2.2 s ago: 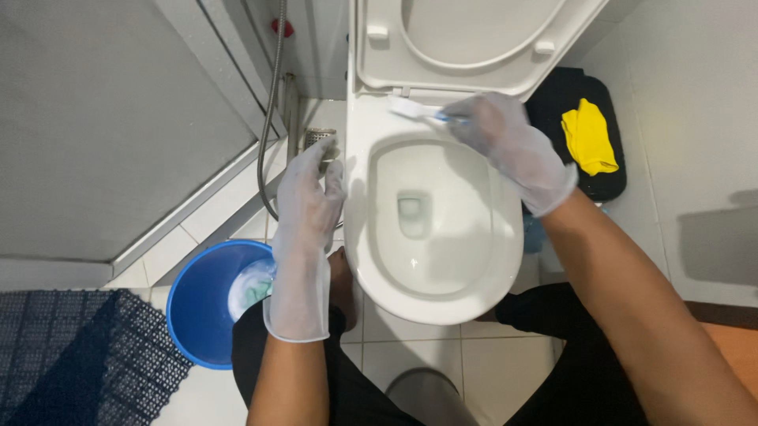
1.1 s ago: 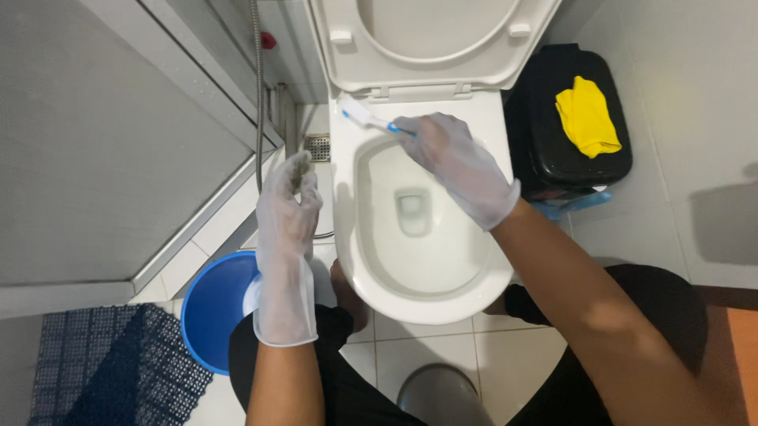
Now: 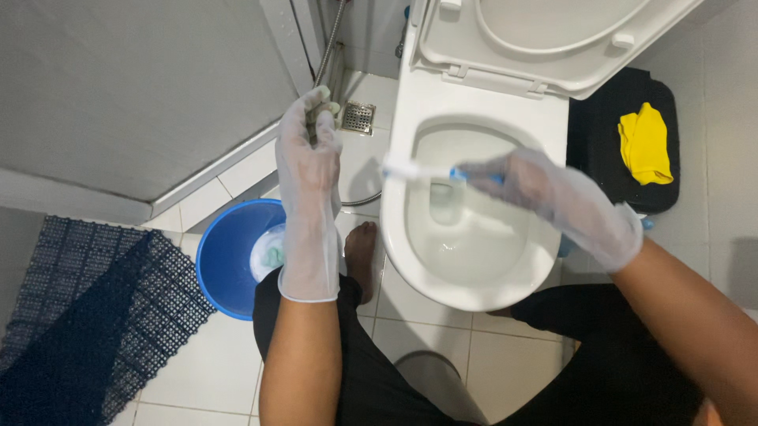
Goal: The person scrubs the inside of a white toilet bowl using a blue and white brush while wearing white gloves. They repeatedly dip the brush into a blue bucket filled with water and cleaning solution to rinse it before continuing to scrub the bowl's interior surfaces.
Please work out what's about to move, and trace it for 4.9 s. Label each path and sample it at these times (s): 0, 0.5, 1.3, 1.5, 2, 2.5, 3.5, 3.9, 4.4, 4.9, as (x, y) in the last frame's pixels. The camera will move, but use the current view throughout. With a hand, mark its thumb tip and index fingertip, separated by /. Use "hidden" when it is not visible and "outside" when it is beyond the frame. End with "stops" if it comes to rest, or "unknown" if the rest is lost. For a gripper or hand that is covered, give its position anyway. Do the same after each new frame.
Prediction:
blue and white scrub brush: (450, 174) (448, 154) (454, 216) (461, 175) (453, 155) (451, 163) (476, 109) (458, 209) (449, 191) (467, 111)
left hand: (326, 115)/(323, 92) (325, 118)/(324, 96) (329, 119)/(328, 98) (329, 119)/(328, 95) (330, 121)/(327, 95) (330, 119)/(329, 96) (327, 118)/(326, 95) (328, 116)/(325, 92) (325, 116)/(324, 92) (347, 120)/(338, 95)
right hand: (465, 183)/(461, 169) (466, 162)/(461, 155) (473, 222)/(461, 207) (480, 182)/(469, 178) (469, 166)/(464, 163) (465, 188)/(461, 190) (483, 150)/(474, 147) (475, 203)/(470, 207) (475, 191)/(463, 191) (480, 120)/(481, 111)

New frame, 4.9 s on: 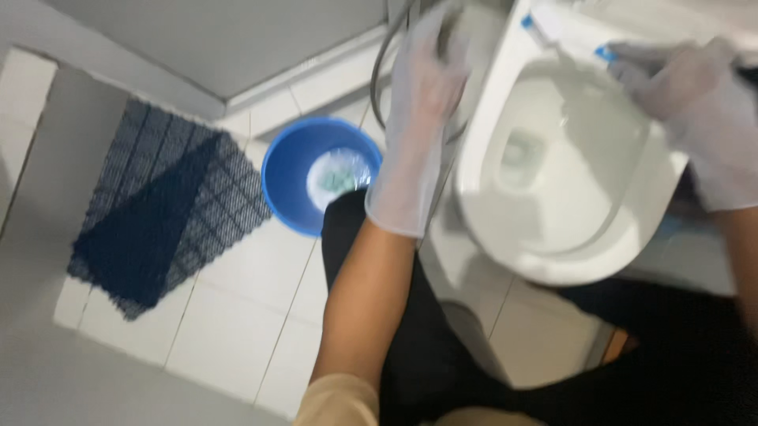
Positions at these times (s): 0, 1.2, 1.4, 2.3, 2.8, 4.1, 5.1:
blue and white scrub brush: (600, 52) (621, 26) (637, 30) (620, 53) (611, 82) (610, 113) (678, 108)
left hand: (460, 35)/(456, 2) (457, 26)/(461, 2) (454, 28)/(464, 0) (462, 27)/outside (466, 33)/(475, 6) (611, 135)/(597, 127) (676, 107)/(646, 121)
right hand: (615, 65)/(618, 55) (638, 47)/(624, 24) (650, 50)/(647, 47) (647, 52)/(656, 62) (661, 77)/(665, 89) (643, 178)/(633, 151) (749, 175)/(740, 158)

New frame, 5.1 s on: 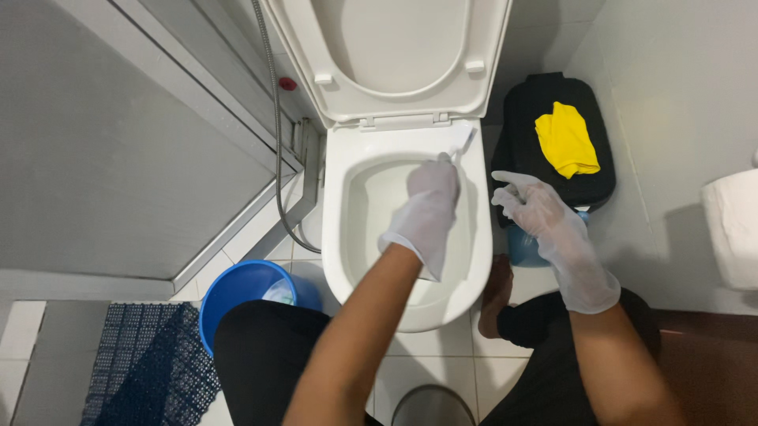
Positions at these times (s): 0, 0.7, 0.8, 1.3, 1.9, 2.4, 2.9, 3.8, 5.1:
blue and white scrub brush: (451, 162) (429, 161) (459, 165) (441, 144) (445, 207) (445, 145) (441, 224) (437, 175) (440, 247)
left hand: (446, 164)/(443, 177) (424, 201)/(428, 180) (453, 168)/(451, 176) (435, 155)/(433, 157) (438, 213)/(436, 212) (442, 144)/(436, 152) (429, 228)/(425, 228) (428, 181)/(418, 187) (426, 247)/(430, 251)
right hand: (496, 189)/(496, 179) (502, 201)/(503, 188) (500, 201)/(506, 192) (511, 200)/(514, 189) (511, 200)/(513, 187) (510, 201)/(512, 187) (513, 198)/(515, 184) (516, 195)/(517, 184) (519, 194)/(517, 182)

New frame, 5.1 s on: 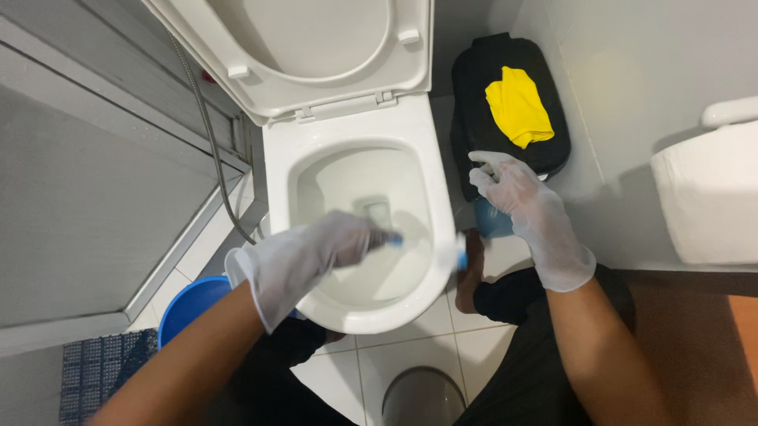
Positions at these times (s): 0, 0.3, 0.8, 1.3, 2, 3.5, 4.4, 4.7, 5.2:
blue and white scrub brush: (398, 240) (383, 156) (393, 175) (390, 166) (390, 129) (280, 175) (333, 159) (272, 172) (361, 148)
left hand: (382, 244)/(388, 246) (367, 171)/(375, 163) (380, 179)/(377, 185) (370, 180)/(370, 181) (373, 141)/(381, 136) (273, 201)/(266, 191) (354, 185)/(355, 187) (270, 200)/(269, 199) (359, 189)/(362, 165)
right hand: (474, 171)/(471, 157) (474, 172)/(470, 156) (469, 172)/(466, 160) (468, 170)/(469, 159) (463, 168)/(467, 164) stops

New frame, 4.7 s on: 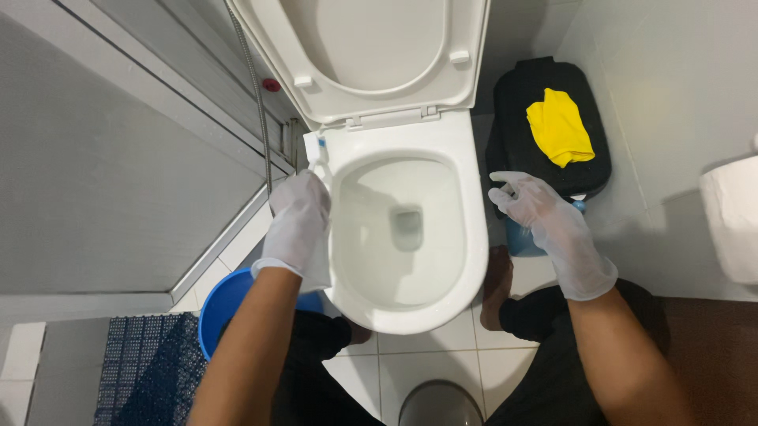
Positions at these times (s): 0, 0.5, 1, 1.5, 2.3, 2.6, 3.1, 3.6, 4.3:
blue and white scrub brush: (316, 173) (402, 155) (409, 150) (333, 170) (381, 164) (321, 171) (446, 168) (335, 167) (442, 158)
left hand: (311, 198)/(310, 197) (397, 193)/(402, 171) (402, 207)/(409, 192) (329, 195)/(330, 189) (379, 204)/(390, 182) (324, 205)/(320, 195) (451, 203)/(448, 166) (335, 192)/(337, 194) (454, 190)/(445, 182)

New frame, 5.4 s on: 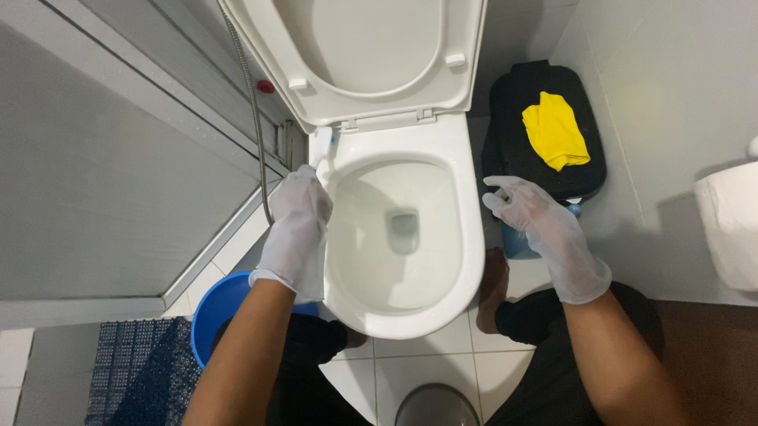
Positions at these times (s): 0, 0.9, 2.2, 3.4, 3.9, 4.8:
blue and white scrub brush: (319, 168) (409, 173) (410, 151) (323, 163) (332, 147) (339, 165)
left hand: (313, 185)/(309, 184) (410, 189)/(405, 178) (380, 238)/(392, 247) (383, 263)/(393, 261) (391, 268)/(397, 271) (410, 258)/(407, 256)
right hand: (487, 194)/(492, 186) (436, 227)/(442, 179) (406, 156)/(409, 160) (350, 185)/(345, 178) (335, 164)/(355, 171) (333, 194)/(351, 189)

